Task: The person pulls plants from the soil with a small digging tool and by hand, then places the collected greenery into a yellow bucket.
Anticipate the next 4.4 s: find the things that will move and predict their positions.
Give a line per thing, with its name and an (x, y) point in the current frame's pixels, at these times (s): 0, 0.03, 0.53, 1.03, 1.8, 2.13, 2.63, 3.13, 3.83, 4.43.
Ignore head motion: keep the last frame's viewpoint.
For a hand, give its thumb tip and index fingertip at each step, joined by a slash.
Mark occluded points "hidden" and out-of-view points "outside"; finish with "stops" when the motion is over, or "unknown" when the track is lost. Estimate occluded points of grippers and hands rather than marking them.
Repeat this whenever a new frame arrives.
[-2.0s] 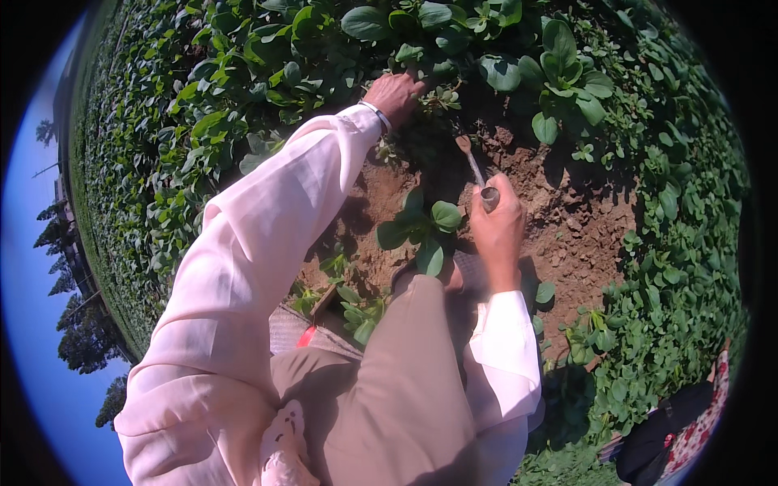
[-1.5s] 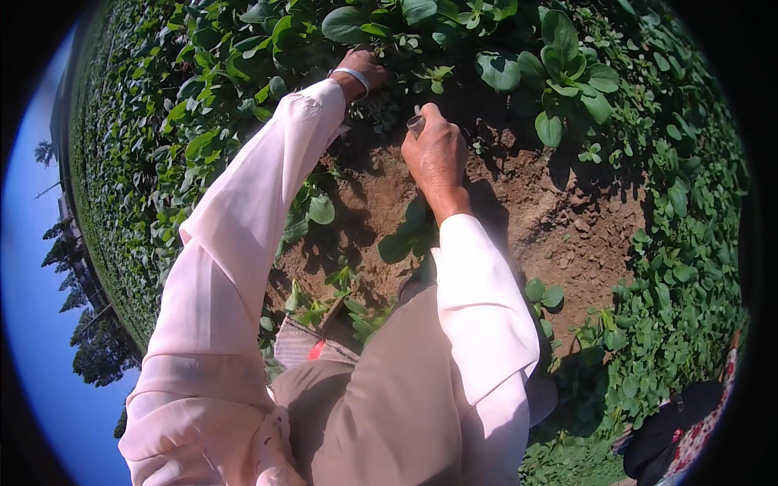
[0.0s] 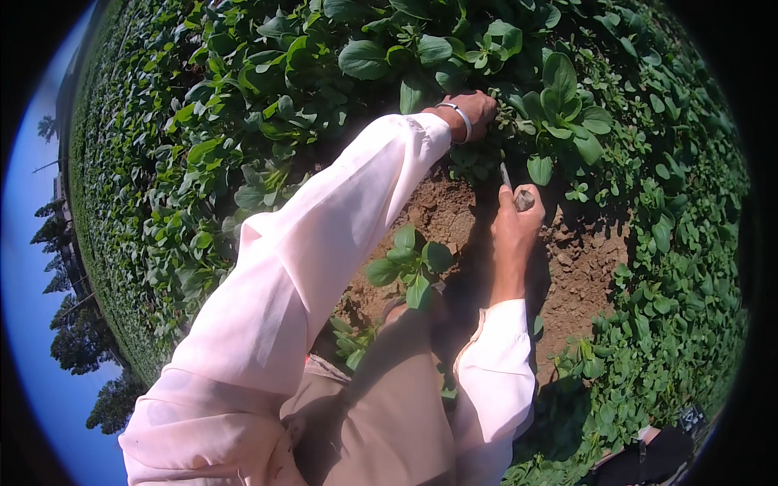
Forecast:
small metal digging tool: (507, 180) (502, 185) (488, 200) (407, 142) (415, 130) (391, 102) (410, 122) (406, 96) (397, 123) (415, 87)
bunch of small-leaved weeds: (496, 128) (492, 129) (431, 181) (377, 112) (364, 103) (348, 99) (365, 95) (361, 90) (336, 100) (337, 100)
left hand: (479, 128)/(480, 116) (479, 127)/(479, 115) (401, 183)/(406, 172) (371, 103)/(375, 96) (372, 74)/(370, 69) (342, 75)/(348, 74) (364, 66)/(370, 69) (362, 61)/(364, 67) (331, 87)/(328, 88) (331, 84)/(328, 87)
right hand: (502, 189)/(509, 202) (501, 194)/(508, 206) (490, 220)/(498, 231) (408, 150)/(413, 148) (413, 136)/(420, 136) (387, 103)/(393, 103) (410, 124)/(416, 122) (403, 102)/(407, 98) (396, 134)/(402, 131) (408, 93)/(413, 96)

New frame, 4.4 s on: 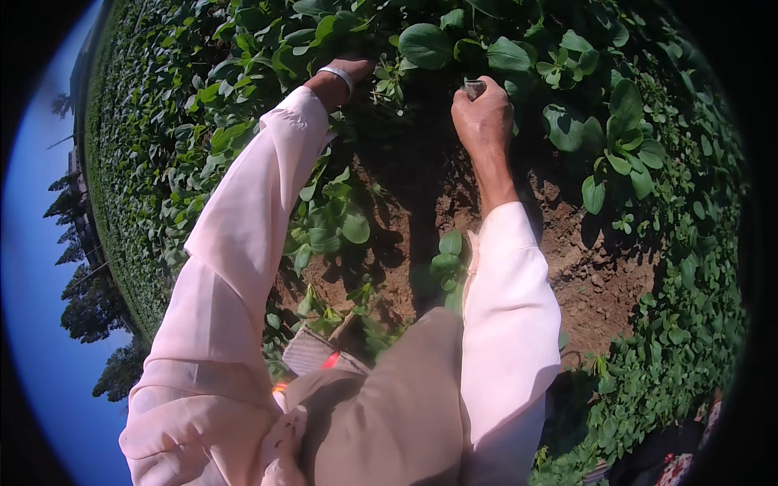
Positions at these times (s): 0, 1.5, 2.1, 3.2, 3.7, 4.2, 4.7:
small metal digging tool: (472, 87) (532, 319) (531, 333) (510, 482) outside (358, 483) outside
bunch of small-leaved weeds: (377, 87) (397, 88) (409, 177) (665, 185) (458, 446) outside outside
left hand: (371, 70)/(367, 73) (381, 76)/(375, 70) (395, 165)/(389, 156) (666, 184)/(666, 170) outside outside outside
right hand: (463, 93)/(469, 97) (522, 342)/(522, 360) (521, 357)/(522, 372) (496, 479)/(490, 482) outside outside/(364, 484) outside

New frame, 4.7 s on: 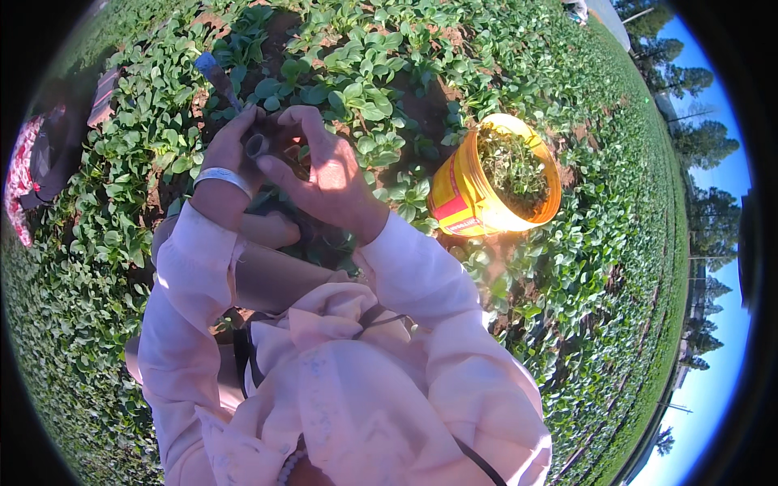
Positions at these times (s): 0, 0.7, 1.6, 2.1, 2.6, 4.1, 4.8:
small metal digging tool: (241, 112) (61, 265) (90, 360) (82, 260) (91, 193) outside outside
yellow plastic bucket: (495, 179) (495, 179) (504, 171) (494, 185) (467, 158) (122, 371) (138, 360)
left hand: (251, 107)/(267, 115) (54, 254)/(60, 264) (81, 352)/(86, 356) (85, 255)/(90, 259) (102, 192)/(100, 199) outside outside
right hand: (267, 164)/(288, 121) (503, 157)/(516, 148) (564, 185)/(580, 183) (520, 217)/(538, 213) (433, 177)/(447, 169) (113, 344)/(121, 344) (131, 332)/(138, 331)

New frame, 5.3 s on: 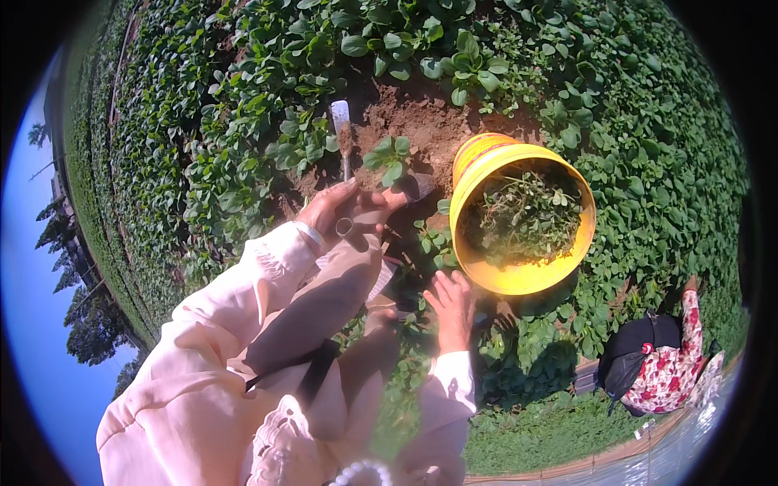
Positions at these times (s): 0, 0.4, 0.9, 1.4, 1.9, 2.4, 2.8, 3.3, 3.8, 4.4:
small metal digging tool: (346, 170) (419, 247) (503, 294) (533, 250) (556, 175) (586, 63) outside outside (538, 23) (499, 97)
small folding stool with striped seat: (382, 279) (382, 279) (336, 253) (341, 273) (304, 282) (274, 267) (253, 227) (372, 227) (398, 201) hidden
left hand: (354, 179)/(370, 195) (432, 269)/(451, 264) (325, 210)/(323, 210) (318, 243)/(315, 242) (290, 260)/(287, 254) (267, 228)/(265, 220) (241, 215)/(242, 205) (281, 173)/(285, 166) (313, 139)/(316, 137) (314, 63)/(317, 61)
right hand: (463, 285)/(454, 272) (423, 308)/(429, 287) (478, 349)/(486, 348) (499, 321)/(503, 320) (546, 245)/(554, 246) (596, 104)/(596, 101) (580, 9)/(583, 15) outside (531, 36)/(533, 36) (490, 107)/(496, 107)

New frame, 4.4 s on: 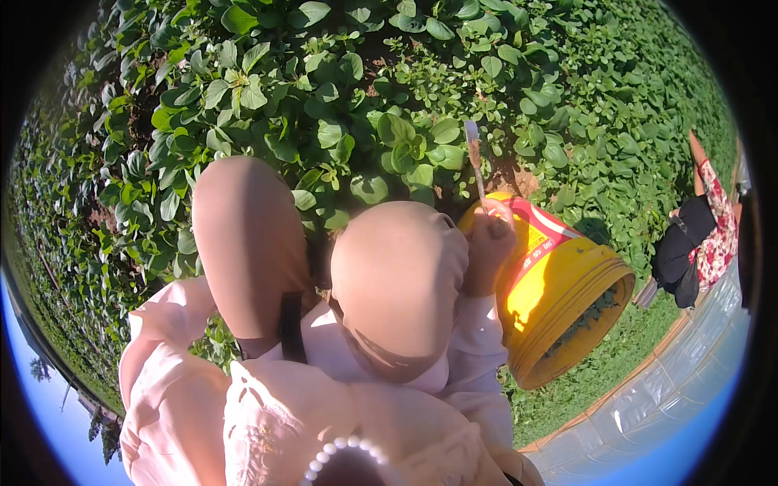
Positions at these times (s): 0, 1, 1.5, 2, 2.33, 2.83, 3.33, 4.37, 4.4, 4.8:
small metal digging tool: (480, 185) (456, 240) (443, 225) (443, 211) (445, 213) (443, 199) (445, 227) (435, 236) (439, 236) (466, 187)
bunch of leafy weeds with roots: hidden hidden hidden hidden (421, 163) (413, 130) (438, 124) (434, 158) (434, 159) (472, 114)
left hand: (235, 239)/(236, 231) (460, 179)/(474, 175) (434, 154)/(432, 150) (428, 146)/(427, 137) (402, 155)/(414, 149) (407, 136)/(406, 125) (417, 131)/(419, 123) (413, 181)/(429, 174) (418, 179)/(433, 169) (458, 108)/(470, 94)
right hand: (479, 209)/(484, 202) (447, 267)/(451, 261) (435, 244)/(439, 238) (438, 219)/(441, 215) (438, 228)/(444, 222) (438, 213)/(444, 207) (441, 248)/(446, 241) (436, 255)/(438, 251) (438, 260)/(441, 255) (454, 211)/(462, 205)

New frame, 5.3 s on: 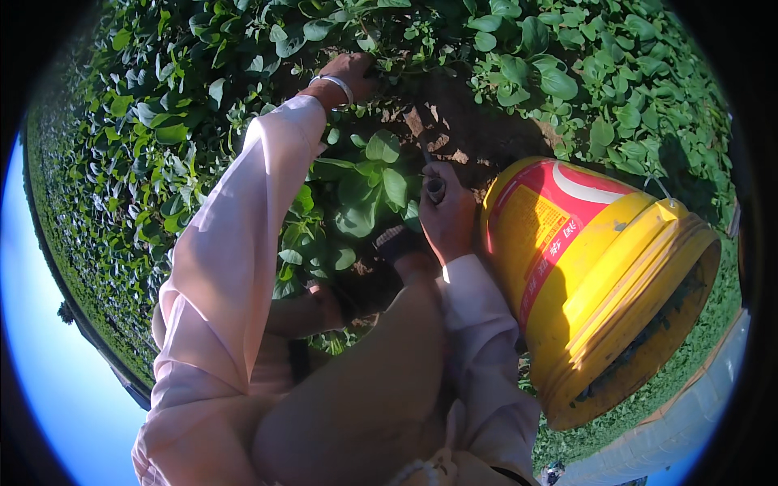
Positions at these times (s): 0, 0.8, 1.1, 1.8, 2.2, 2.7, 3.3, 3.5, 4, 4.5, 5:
small metal digging tool: (427, 158) (426, 150) (418, 130) (406, 125) (398, 125) (402, 111) (399, 110) (408, 108) (400, 97) (383, 73) (405, 142)
bunch of leafy weeds with roots: (379, 78) (371, 72) (373, 78) (339, 60) (320, 60) (359, 57) (327, 71) (367, 103) (381, 54) (370, 43) outside
left hand: (372, 80)/(361, 68) (359, 68)/(347, 59) (353, 65)/(352, 57) (328, 59)/(335, 57) (309, 70)/(310, 59) (348, 70)/(332, 61) (315, 94)/(317, 77) (330, 130)/(343, 122) (353, 39)/(365, 27) (344, 48)/(352, 39) outside
right hand: (428, 186)/(430, 172) (426, 172)/(428, 162) (408, 138)/(413, 128) (404, 140)/(405, 131) (403, 153)/(402, 139) (402, 136)/(403, 121) (400, 133)/(402, 121) (408, 125)/(408, 113) (396, 115)/(397, 103) (373, 85)/(380, 70) (406, 174)/(413, 164)

